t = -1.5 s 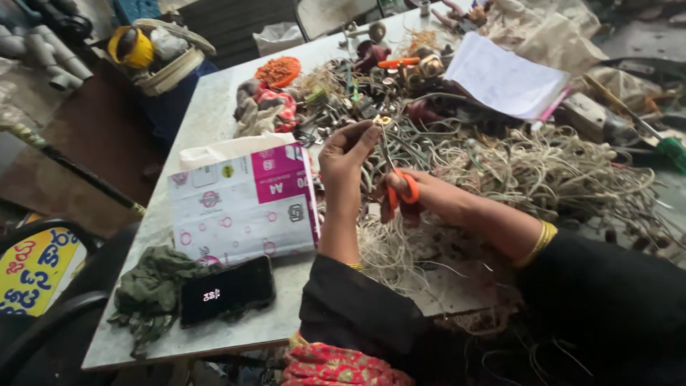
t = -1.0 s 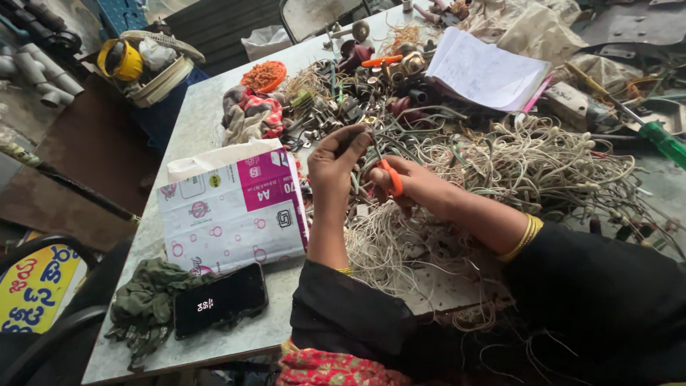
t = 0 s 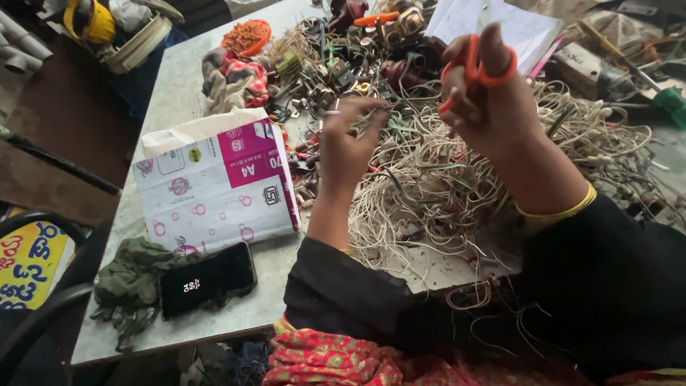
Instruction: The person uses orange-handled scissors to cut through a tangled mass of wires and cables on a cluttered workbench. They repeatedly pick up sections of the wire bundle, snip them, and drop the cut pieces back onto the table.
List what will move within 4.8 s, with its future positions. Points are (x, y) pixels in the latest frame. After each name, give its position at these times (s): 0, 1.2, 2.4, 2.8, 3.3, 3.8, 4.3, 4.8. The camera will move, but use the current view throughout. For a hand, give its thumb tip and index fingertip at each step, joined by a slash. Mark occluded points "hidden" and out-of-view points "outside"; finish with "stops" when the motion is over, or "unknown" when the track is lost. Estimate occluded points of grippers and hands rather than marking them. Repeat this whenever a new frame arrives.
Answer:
orange-handled scissors: (478, 56) (387, 161) (396, 156) (396, 156) (390, 160) (389, 159) (457, 107) (504, 63)
grey-green wire: (413, 102) (404, 118) hidden (408, 116) (405, 121) (411, 120) (482, 127) (585, 137)
left hand: (384, 117)/(381, 105) (362, 107)/(371, 97) (379, 125)/(382, 105) (369, 116)/(376, 108) (367, 116)/(372, 108) (377, 119)/(377, 112) (362, 119)/(352, 102) (464, 172)/(471, 148)
right hand: (501, 31)/(449, 63) (390, 155)/(374, 180) (380, 148)/(374, 165) (381, 159)/(378, 168) (377, 170)/(383, 174) (379, 166)/(380, 156) (432, 109)/(425, 101) (538, 35)/(469, 65)

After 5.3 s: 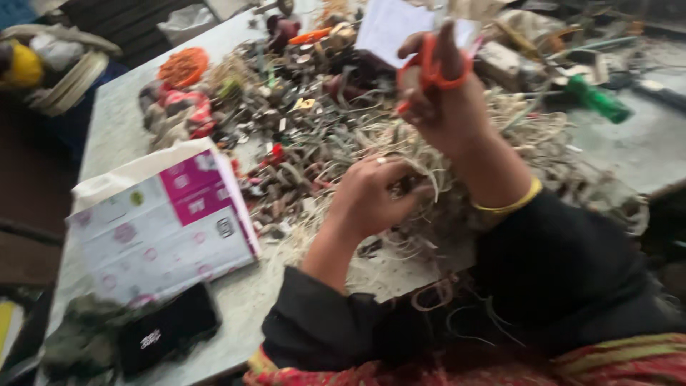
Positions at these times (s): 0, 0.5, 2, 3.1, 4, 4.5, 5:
orange-handled scissors: (434, 59) (440, 66) (383, 130) (380, 136) (363, 183) (362, 167) (365, 166)
grey-green wire: (505, 139) (505, 151) hidden (352, 122) (380, 145) (389, 143) (387, 133)
left hand: (428, 193)/(412, 181) (417, 176)/(412, 149) (373, 160)/(362, 143) (327, 131)/(321, 120) (317, 126)/(314, 117) (338, 134)/(335, 126) (340, 133)/(336, 125)
right hand: (451, 36)/(406, 57) (438, 62)/(406, 76) (383, 154)/(351, 155) (345, 154)/(360, 89) (349, 180)/(358, 208) (343, 175)/(350, 177) (346, 174)/(349, 167)

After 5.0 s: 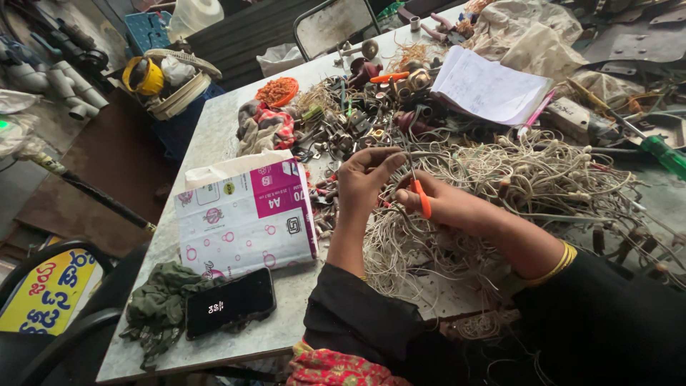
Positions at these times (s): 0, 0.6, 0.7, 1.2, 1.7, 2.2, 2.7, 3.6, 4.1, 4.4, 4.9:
orange-handled scissors: (419, 191) (424, 179) (431, 171) (576, 139) (519, 166) (411, 202) (418, 184) (425, 185) (509, 110) (511, 106) (429, 147)
grey-green wire: (445, 163) (433, 162) (420, 161) (505, 202) (472, 157) (429, 137) (443, 141) (440, 137) (448, 161) (473, 174) (431, 175)
left hand: (401, 158)/(398, 150) (386, 150)/(387, 143) (378, 148)/(376, 139) (493, 206)/(493, 184) (442, 164)/(445, 145) (378, 143)/(374, 133) (399, 152)/(400, 137) (393, 149)/(394, 135) (423, 169)/(424, 157) (461, 195)/(456, 161) (439, 161)/(430, 145)
right hand: (401, 194)/(403, 190) (406, 190)/(410, 195) (419, 185)/(415, 184) outside/(528, 151) (623, 166)/(471, 196) (402, 207)/(386, 212) (418, 180)/(399, 194) (405, 193)/(417, 201) (525, 97)/(479, 116) (537, 102)/(478, 102) (428, 175)/(435, 130)

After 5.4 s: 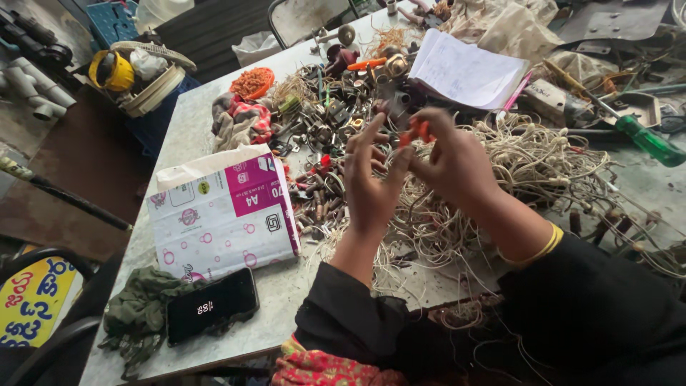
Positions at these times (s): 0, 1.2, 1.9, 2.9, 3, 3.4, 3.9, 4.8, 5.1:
orange-handled scissors: (413, 127) (489, 85) (515, 73) (484, 81) (487, 81) (477, 88) (463, 89) (394, 189) (393, 190)
grey-green wire: (413, 161) (489, 193) (449, 161) (459, 168) (453, 172) (434, 191) (409, 173) (400, 164) (399, 165)
left hand: (408, 152)/(389, 129) (473, 209)/(484, 189) (421, 177)/(429, 148) (444, 180)/(447, 157) (442, 180)/(439, 161) (415, 163)/(410, 151) (369, 145)/(368, 137) (362, 145)/(360, 143) (362, 145)/(359, 143)
right hand: (409, 155)/(422, 117) (462, 110)/(481, 72) (504, 85)/(503, 60) (469, 102)/(473, 69) (471, 102)/(472, 69) (469, 106)/(466, 75) (457, 107)/(444, 81) (387, 194)/(381, 192) (386, 193)/(380, 197)

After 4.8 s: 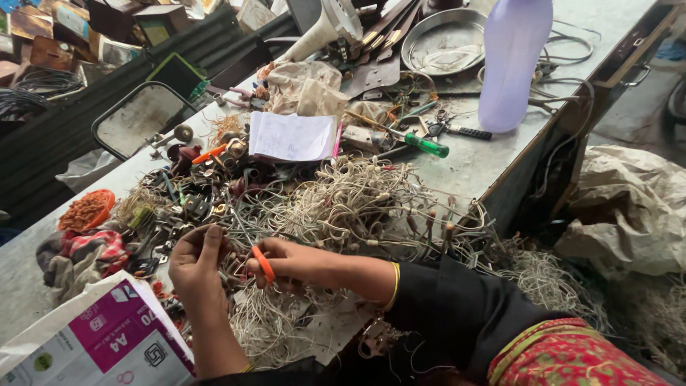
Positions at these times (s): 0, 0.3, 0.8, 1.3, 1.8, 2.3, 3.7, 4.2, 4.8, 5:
orange-handled scissors: (257, 255) (257, 257) (258, 265) (258, 268) (258, 272) (259, 270) (272, 246) (263, 252) (270, 255) (266, 247)
grey-green wire: (257, 231) (257, 232) (256, 234) (256, 235) (257, 236) (254, 236) (264, 220) (266, 225) (272, 230) (270, 224)
left hand: (213, 229)/(211, 228) (213, 229)/(210, 229) (211, 229)/(208, 227) (207, 230)/(202, 227) (207, 230)/(203, 227) (207, 229)/(201, 228) (233, 227)/(228, 221) (229, 228)/(221, 221) (236, 230)/(230, 224) (232, 229)/(227, 223)
right hand: (250, 263)/(249, 263) (248, 263)/(250, 268) (252, 264)/(248, 278) (250, 270)/(249, 283) (249, 276)/(250, 287) (250, 272)/(250, 283) (264, 247)/(256, 247) (257, 264)/(254, 245) (258, 267)/(256, 254) (256, 262)/(259, 262)

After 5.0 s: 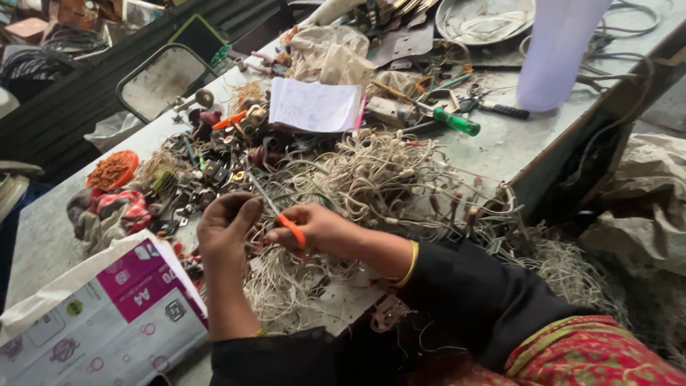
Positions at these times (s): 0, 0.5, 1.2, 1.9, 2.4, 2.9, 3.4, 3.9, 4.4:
orange-handled scissors: (284, 222) (370, 171) (357, 187) (341, 186) (338, 190) (333, 201) (322, 249) (339, 254) (342, 249)
grey-green wire: (289, 198) (298, 182) hidden hidden hidden hidden (314, 191) (328, 192) (333, 208)
left hand: (251, 202)/(246, 195) (272, 197)/(266, 189) (337, 231)/(329, 211) (330, 224)/(329, 205) (349, 249)/(333, 208) (319, 228)/(316, 205) (287, 203)/(283, 190) (298, 202)/(294, 192) (318, 217)/(311, 211)
right hand: (274, 236)/(277, 236) (421, 147)/(341, 182) (411, 167)/(323, 203) (389, 172)/(311, 210) (386, 177)/(309, 216) (376, 192)/(302, 233) (337, 253)/(302, 274) (332, 259)/(328, 265) (332, 257)/(328, 255)

